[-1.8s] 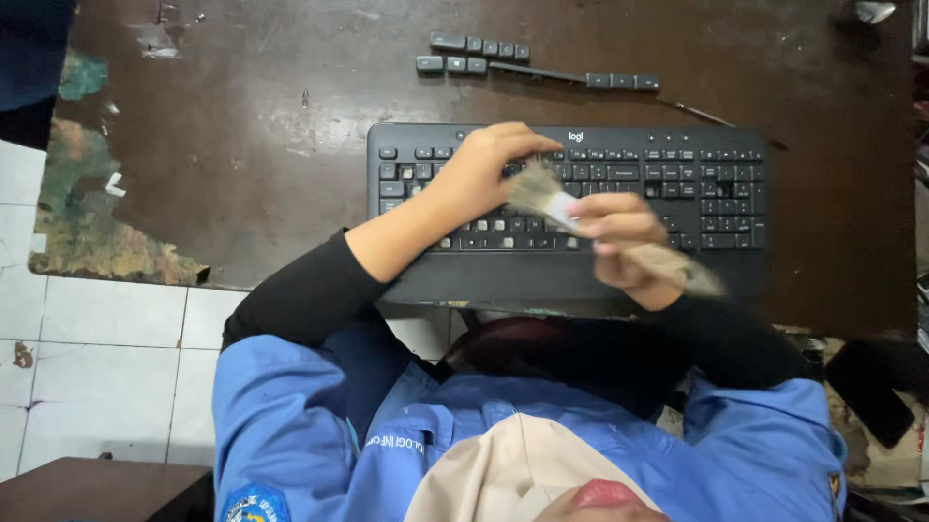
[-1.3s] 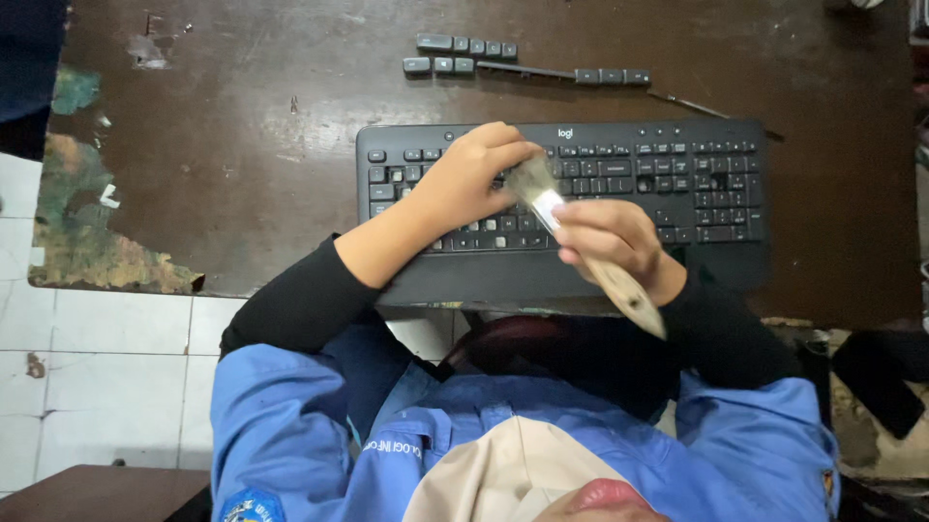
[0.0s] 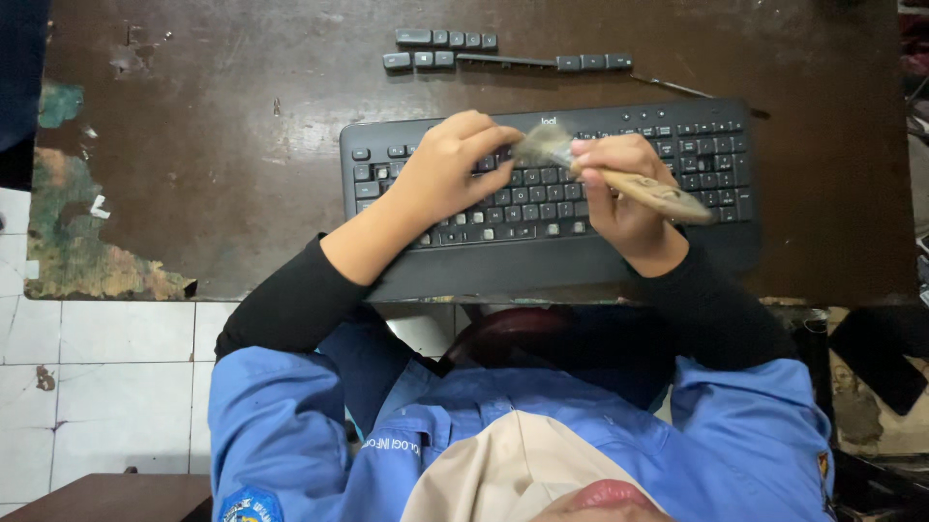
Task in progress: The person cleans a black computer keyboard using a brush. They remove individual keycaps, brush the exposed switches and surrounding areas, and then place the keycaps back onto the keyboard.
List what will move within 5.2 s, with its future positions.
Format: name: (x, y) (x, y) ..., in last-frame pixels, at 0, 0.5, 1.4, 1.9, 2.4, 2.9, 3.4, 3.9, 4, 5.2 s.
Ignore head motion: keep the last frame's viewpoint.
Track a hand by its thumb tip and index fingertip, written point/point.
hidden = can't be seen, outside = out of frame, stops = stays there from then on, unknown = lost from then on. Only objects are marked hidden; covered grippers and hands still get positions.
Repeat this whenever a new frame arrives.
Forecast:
wooden-handled paintbrush: (613, 177) (610, 185) (598, 195) (633, 172) (611, 162) (616, 159) (607, 181) (588, 191) (595, 186) (574, 202)
small black keycap: hidden (498, 154) (502, 143) (503, 136) (500, 138) (512, 131) (513, 132) hidden hidden (529, 180)
left hand: (511, 162)/(518, 138) (507, 166)/(514, 140) (516, 161)/(527, 117) (508, 153)/(515, 121) (503, 154)/(518, 119) (512, 141)/(523, 113) (506, 128)/(527, 134) (510, 140)/(527, 127) (511, 142)/(528, 128) (521, 181)/(541, 184)
right hand: (580, 171)/(577, 169) (589, 196)/(576, 178) (582, 205)/(569, 186) (612, 181)/(598, 165) (598, 161)/(586, 155) (595, 163)/(591, 161) (589, 188)/(615, 210) (573, 193)/(561, 181) (577, 188)/(566, 177) (527, 193)/(528, 166)

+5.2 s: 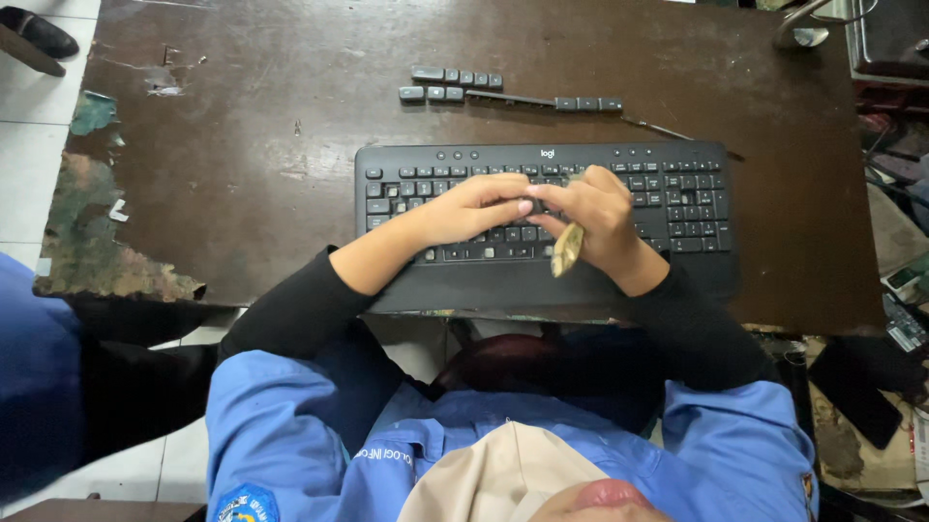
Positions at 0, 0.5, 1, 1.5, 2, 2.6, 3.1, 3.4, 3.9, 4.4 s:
wooden-handled paintbrush: (573, 225) (570, 223) (570, 223) (573, 220) (581, 213) (584, 216) (577, 214) (571, 206) (562, 209) (629, 153)
small black keycap: (533, 203) (536, 189) (537, 189) (534, 188) (540, 187) (534, 186) (535, 187) (531, 183) (528, 183) (524, 171)
left hand: (525, 204)/(543, 208) (531, 200)/(537, 176) (524, 193)/(542, 182) (525, 184)/(537, 181) (533, 201)/(537, 171) (533, 199)/(537, 171) (534, 199)/(538, 172) (528, 197)/(532, 170) (526, 199)/(530, 171) (524, 191)/(527, 159)
right hand: (530, 215)/(532, 191) (534, 200)/(534, 173) (536, 201)/(538, 172) (538, 198)/(542, 171) (541, 195)/(548, 175) (546, 192)/(548, 178) (543, 189)/(544, 188) (539, 187)/(542, 185) (531, 193)/(538, 190) (604, 153)/(599, 122)

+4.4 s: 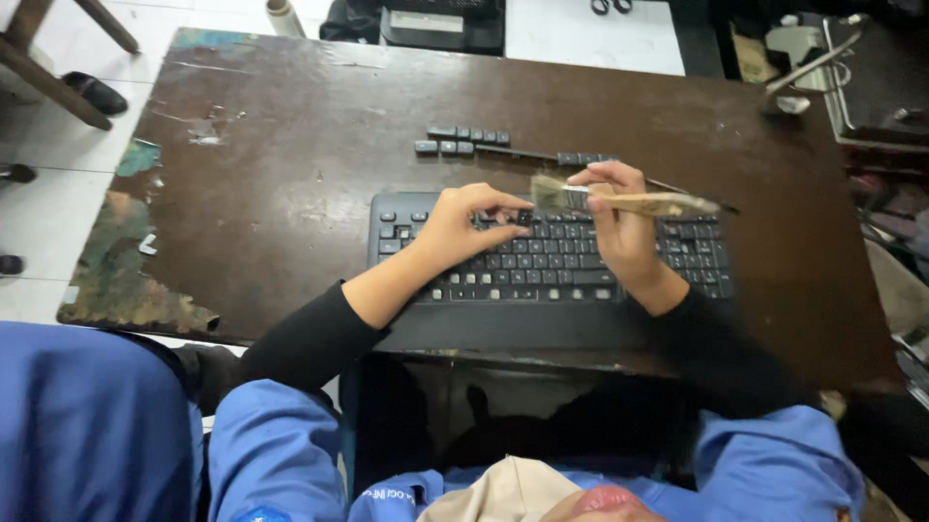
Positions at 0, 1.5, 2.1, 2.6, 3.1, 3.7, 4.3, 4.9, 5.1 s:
wooden-handled paintbrush: (621, 200) (620, 253) (629, 250) (625, 240) (643, 231) (627, 238) (629, 235) (607, 271) (613, 229)
right hand: (598, 200)/(593, 173) (601, 245)/(581, 236) (608, 242)/(591, 237) (614, 232)/(593, 233) (633, 227)/(609, 219) (617, 239)/(594, 232) (614, 234)/(597, 224) (590, 264)/(576, 251) (595, 221)/(585, 219)

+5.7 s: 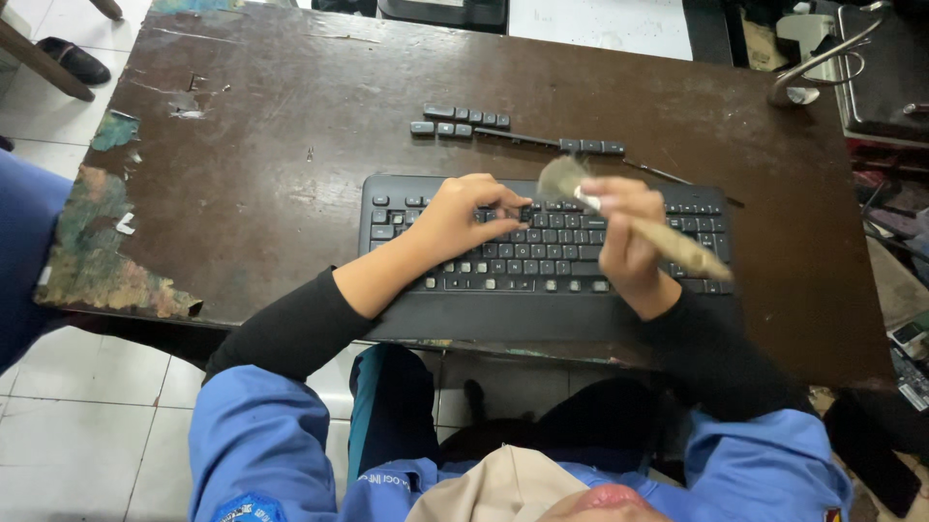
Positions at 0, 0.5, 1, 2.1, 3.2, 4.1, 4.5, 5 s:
wooden-handled paintbrush: (633, 222) (632, 224) (631, 206) (617, 231) (600, 255) (639, 230) (617, 197) (629, 237)
right hand: (610, 225)/(598, 217) (607, 224)/(596, 217) (619, 204)/(596, 200) (595, 228)/(587, 220) (579, 260)/(566, 243) (623, 218)/(604, 214) (607, 197)/(624, 175) (564, 228)/(568, 216)

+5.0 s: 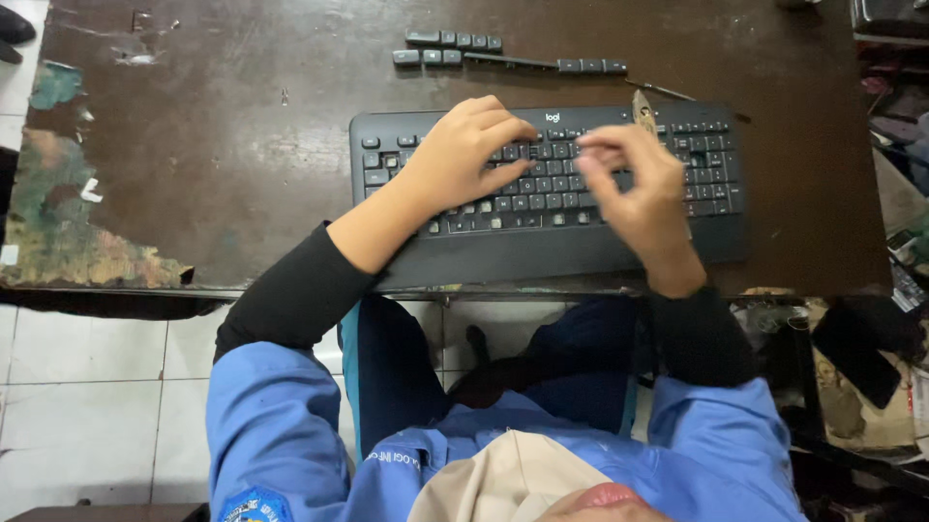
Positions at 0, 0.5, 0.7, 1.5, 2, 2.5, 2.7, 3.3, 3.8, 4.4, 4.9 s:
small black keycap: (531, 149) (522, 130) (520, 131) (487, 212) stops
small black keycap: (495, 43) (495, 43) (495, 43) (495, 43) (495, 43) (495, 43) (495, 43) (495, 43) (494, 44) (492, 92) (503, 111)
left hand: (533, 163)/(531, 139) (521, 146)/(521, 119) (519, 147)/(523, 121) (482, 214)/(497, 107) (484, 214)/(501, 108) (485, 219)/(505, 113) (484, 218)/(506, 110) (505, 147)/(506, 89) (463, 48)/(466, 58) (495, 106)/(492, 68) (511, 133)/(505, 96)
right hand: (578, 155)/(583, 141) (532, 139)/(529, 118) (523, 147)/(527, 121) (489, 218)/(489, 203) (491, 216)/(497, 201) (472, 242)/(491, 212) (474, 236)/(497, 213) (535, 121)/(538, 126) (503, 25)/(499, 18) (492, 96)/(492, 88) (502, 117)/(497, 105)

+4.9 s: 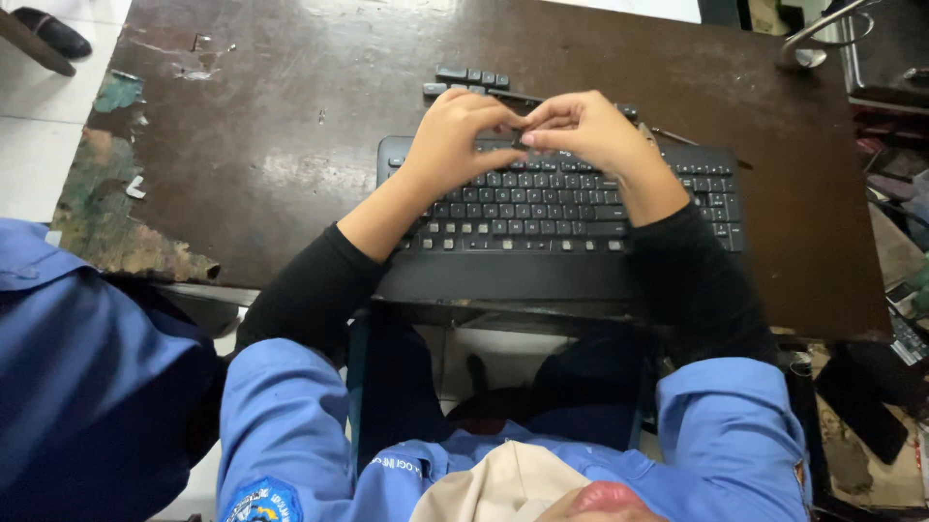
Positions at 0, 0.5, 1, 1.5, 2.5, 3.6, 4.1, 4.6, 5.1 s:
wooden-handled paintbrush: (649, 138) (649, 138) (621, 122) (657, 113) (653, 106) (634, 145) (639, 135) (666, 127) (711, 91)
left hand: (529, 157)/(526, 124) (524, 146)/(527, 122) (519, 160)/(519, 139) (518, 148)/(514, 123) (516, 154)/(507, 133) (517, 164)/(511, 140) (522, 175)/(510, 146) (512, 169)/(512, 144) (521, 166)/(513, 147)
right hand: (522, 142)/(518, 131) (645, 186)/(674, 162) (637, 167)/(642, 148) (586, 140)/(608, 133) (559, 138)/(578, 131) (537, 178)/(562, 172) (541, 178)/(566, 168) (551, 169)/(577, 158) (572, 137)/(592, 133)

